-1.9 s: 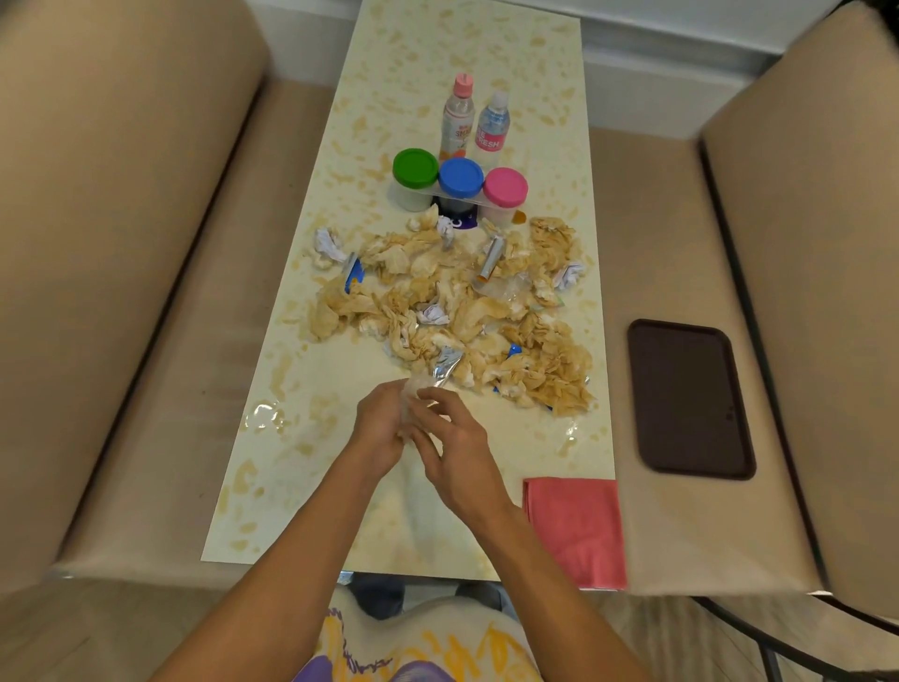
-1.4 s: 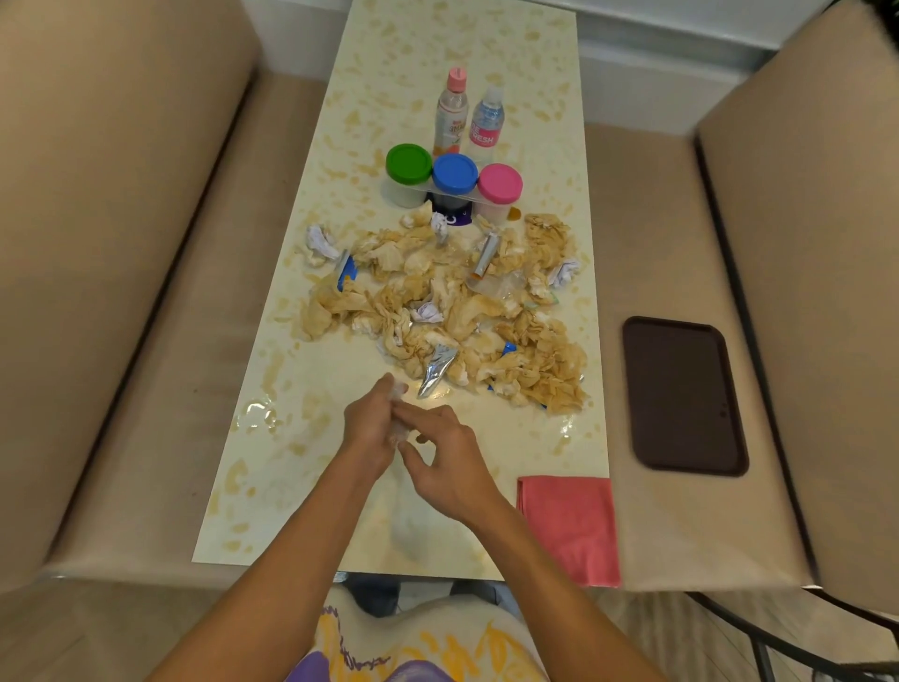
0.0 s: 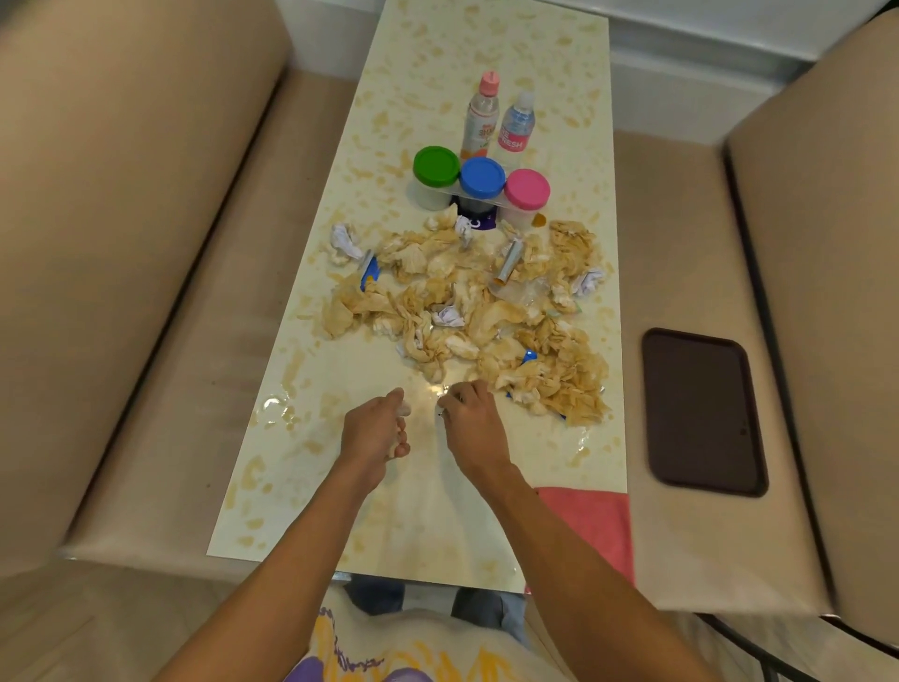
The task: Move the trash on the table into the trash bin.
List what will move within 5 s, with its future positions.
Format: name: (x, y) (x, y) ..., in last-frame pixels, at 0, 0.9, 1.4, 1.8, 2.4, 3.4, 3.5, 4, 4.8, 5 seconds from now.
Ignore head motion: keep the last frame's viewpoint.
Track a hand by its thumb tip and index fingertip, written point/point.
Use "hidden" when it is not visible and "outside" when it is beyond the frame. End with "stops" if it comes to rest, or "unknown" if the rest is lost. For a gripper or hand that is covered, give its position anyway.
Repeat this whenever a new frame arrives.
clear plastic wrapper: (402, 416) (402, 430) (402, 432) (395, 432) (384, 423) (378, 433) (374, 434) (371, 443) hidden hidden
silver foil wrapper: (444, 402) (453, 412) (455, 416) (456, 424) hidden hidden hidden (429, 390) (530, 568) (569, 633)
crumpled pale tissue wad: (462, 345) (462, 345) (462, 345) (462, 345) (446, 341) hidden hidden (419, 399) (519, 621) outside
left hand: (403, 393)/(409, 412) (406, 403)/(411, 423) (403, 407)/(410, 425) (399, 405)/(406, 423) (388, 399)/(395, 415) (382, 407)/(390, 426) (380, 408)/(388, 427) (377, 415)/(385, 435) (456, 507)/(459, 530) (477, 560)/(484, 585)
right hand: (456, 422)/(446, 411) (472, 418)/(465, 402) (451, 457)/(441, 409) (463, 433)/(453, 424) (463, 364)/(458, 344) (439, 358)/(443, 330) (417, 370)/(442, 332) (435, 403)/(432, 384) (497, 549)/(495, 530) (527, 600)/(522, 578)

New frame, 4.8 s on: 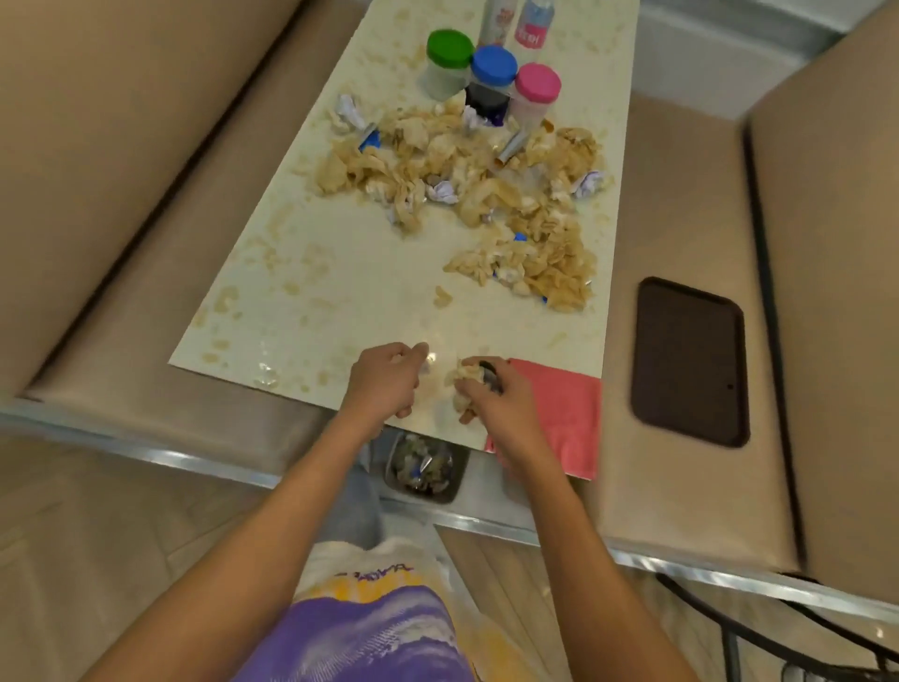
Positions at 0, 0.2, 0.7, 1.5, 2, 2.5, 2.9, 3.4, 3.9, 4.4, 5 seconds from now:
clear plastic wrapper: hidden hidden hidden (424, 453) (440, 457) (439, 485) (439, 485) (439, 485) hidden hidden hidden
silver foil wrapper: (487, 375) (511, 423) (507, 514) hidden hidden hidden hidden hidden hidden hidden hidden
crumpled pale tissue wad: (466, 384) (485, 432) (487, 518) (439, 462) (438, 473) hidden hidden hidden hidden hidden hidden
small brown tissue scrap: (442, 297) (442, 297) (442, 297) (442, 297) (442, 297) (442, 297) (442, 297) (442, 297) (444, 296) (415, 253) (414, 269)
left hand: (424, 345)/(425, 373) (438, 394)/(442, 422) (444, 480)/(443, 502) (419, 436)/(413, 451) (435, 440)/(425, 439) (427, 471)/(429, 474) (434, 489)/(439, 486) (426, 365)/(437, 357) (405, 278)/(416, 272) (406, 241)/(428, 252) (419, 259)/(432, 256)
right hand: (459, 383)/(459, 365) (482, 429)/(480, 409) (478, 520)/(480, 500) (434, 468)/(442, 448) (447, 488)/(444, 475) (456, 503)/(451, 487) (472, 515)/(460, 494) (489, 379)/(473, 360) (450, 309)/(448, 288) (424, 250)/(422, 242) (485, 265)/(486, 237)

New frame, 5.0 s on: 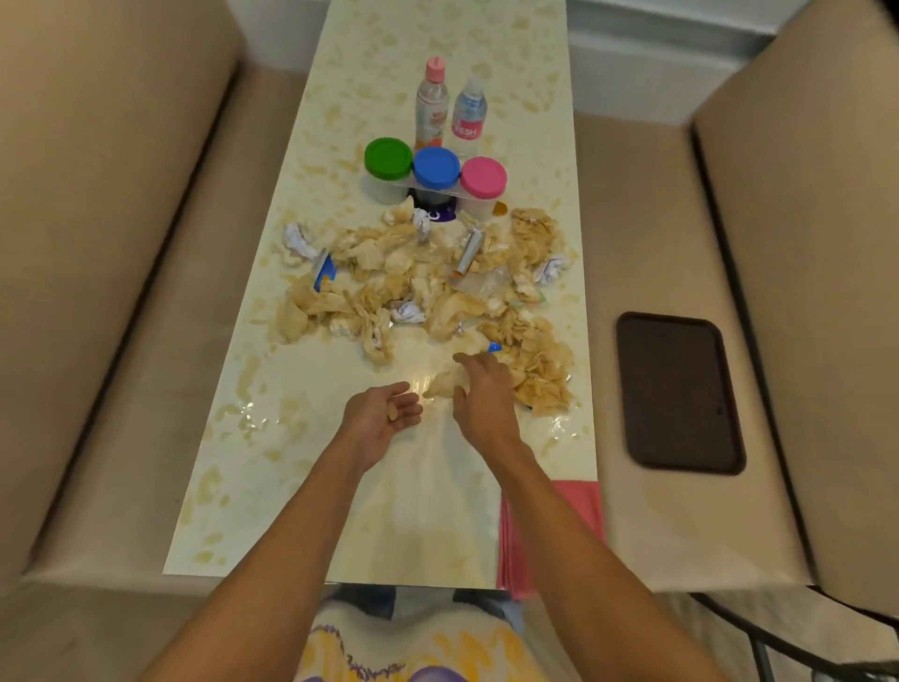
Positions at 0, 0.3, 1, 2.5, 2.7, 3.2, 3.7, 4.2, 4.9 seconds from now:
stained white and tan tissues: (452, 377) (437, 394) (418, 423) (419, 420) (420, 419) (406, 423) (403, 428) stops
blue wrapper: (494, 347) (494, 347) (494, 347) (462, 399) stops
left hand: (396, 402)/(409, 395) (401, 398)/(409, 395) (406, 393)/(425, 404) (414, 411)/(423, 425) (413, 412)/(422, 425) (401, 417)/(407, 395) (399, 397)/(408, 419) (404, 397)/(411, 414) (414, 402)/(415, 414)
right hand: (464, 392)/(459, 360) (455, 412)/(439, 398) (413, 426)/(403, 415) (465, 425)/(454, 392) (445, 412)/(437, 389) (420, 436)/(413, 409) (461, 419)/(441, 400) (476, 404)/(474, 390) (445, 441)/(415, 415)

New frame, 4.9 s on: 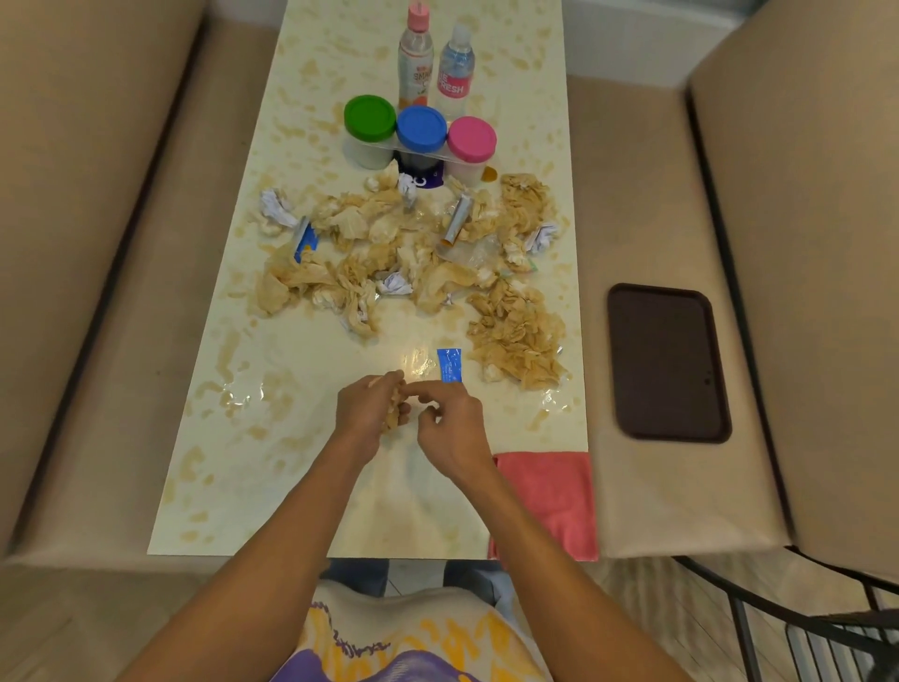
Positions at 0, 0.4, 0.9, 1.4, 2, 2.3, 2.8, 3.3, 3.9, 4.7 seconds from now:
stained white and tan tissues: (395, 406) (390, 407) (400, 408) (413, 413) (412, 413) (414, 413) (407, 415) (403, 414) (406, 417) (419, 423)
blue wrapper: (449, 367) (449, 373) (468, 383) (531, 368) (471, 456) (471, 456) (471, 456) (471, 456) (461, 452) (465, 431)
soggy brown tissue wad: (535, 371) (535, 371) (535, 371) (522, 367) (499, 392) (478, 396) (471, 407) (471, 410) (481, 437) (487, 441)
left hand: (402, 376)/(404, 388) (397, 379)/(395, 390) (409, 380)/(408, 391) (424, 386)/(421, 396) (422, 386)/(420, 396) (424, 387)/(423, 398) (418, 386)/(416, 396) (412, 387)/(411, 397) (416, 392)/(414, 402) (430, 400)/(428, 410)
right hand: (435, 415)/(403, 389) (450, 405)/(439, 350) (471, 398)/(461, 384) (542, 389)/(529, 367) (488, 399)/(514, 372) (455, 414)/(473, 372) (470, 420)/(478, 376) (478, 417)/(465, 398) (471, 467)/(462, 439) (474, 443)/(471, 426)

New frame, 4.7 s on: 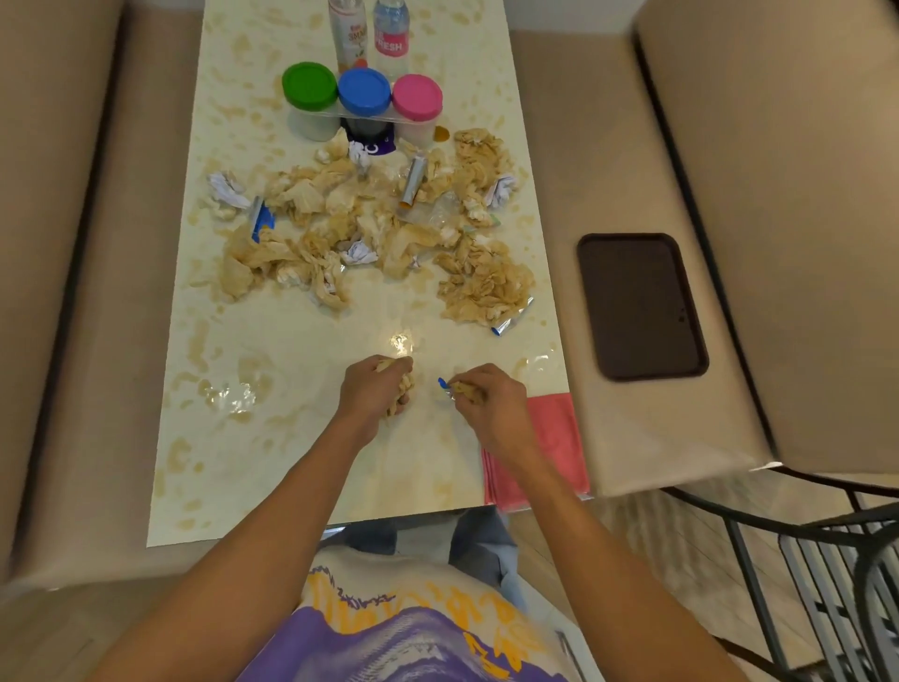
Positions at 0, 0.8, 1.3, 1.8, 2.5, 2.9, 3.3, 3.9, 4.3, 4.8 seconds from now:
stained white and tan tissues: (400, 385) (461, 517) (433, 554) (415, 489) (429, 486) (439, 499) (439, 499) (439, 499) (439, 499) hidden
blue wrapper: (445, 385) (516, 519) (479, 550) (440, 477) (444, 503) hidden hidden hidden hidden hidden
soggy brown tissue wad: (468, 391) (528, 508) (493, 549) (451, 479) hidden hidden hidden hidden hidden hidden
crumpled brown tissues: (485, 304) (485, 304) (485, 304) (485, 304) (485, 304) (485, 304) (485, 304) (485, 304) (485, 304) (466, 312)
left hand: (408, 361)/(408, 372) (480, 500)/(477, 503) (446, 544)/(444, 544) (423, 478)/(416, 481) (435, 476)/(425, 468) (434, 502)/(435, 497) (461, 543)/(465, 533) (475, 468)/(483, 456) (454, 347)/(463, 337) (428, 307)/(438, 299)
right hand: (457, 398)/(452, 382) (511, 511)/(507, 499) (480, 556)/(479, 544) (445, 487)/(443, 480) (461, 490)/(454, 482) (473, 507)/(463, 498) (497, 538)/(485, 533) (530, 465)/(514, 454) (515, 345)/(516, 321) (486, 331)/(488, 317)

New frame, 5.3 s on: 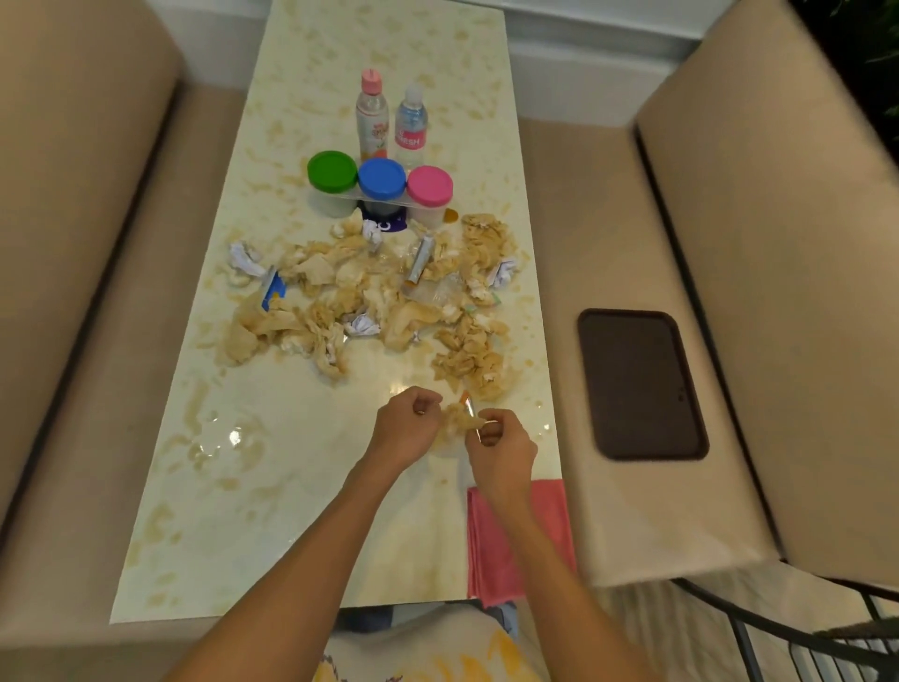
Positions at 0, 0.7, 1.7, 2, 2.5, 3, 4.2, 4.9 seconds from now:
silver wrapper with blue tip: (472, 413) (429, 401) (420, 403) (422, 407) (429, 414) hidden hidden hidden
crumpled brown tissues: (461, 419) (420, 422) (420, 419) (423, 420) (426, 421) (430, 404) (428, 413) (410, 424)
left hand: (434, 405)/(444, 400) (415, 394)/(429, 388) (408, 378)/(421, 403) (415, 384)/(426, 403) (421, 388)/(430, 394) (418, 374)/(432, 391) (426, 376)/(434, 391) (414, 394)/(416, 401)
right hand: (474, 432)/(479, 421) (424, 428)/(423, 412) (476, 417)/(456, 396) (486, 380)/(499, 353) (482, 383)/(485, 365) (440, 422)/(425, 404) (434, 411)/(434, 393) (502, 396)/(486, 358)

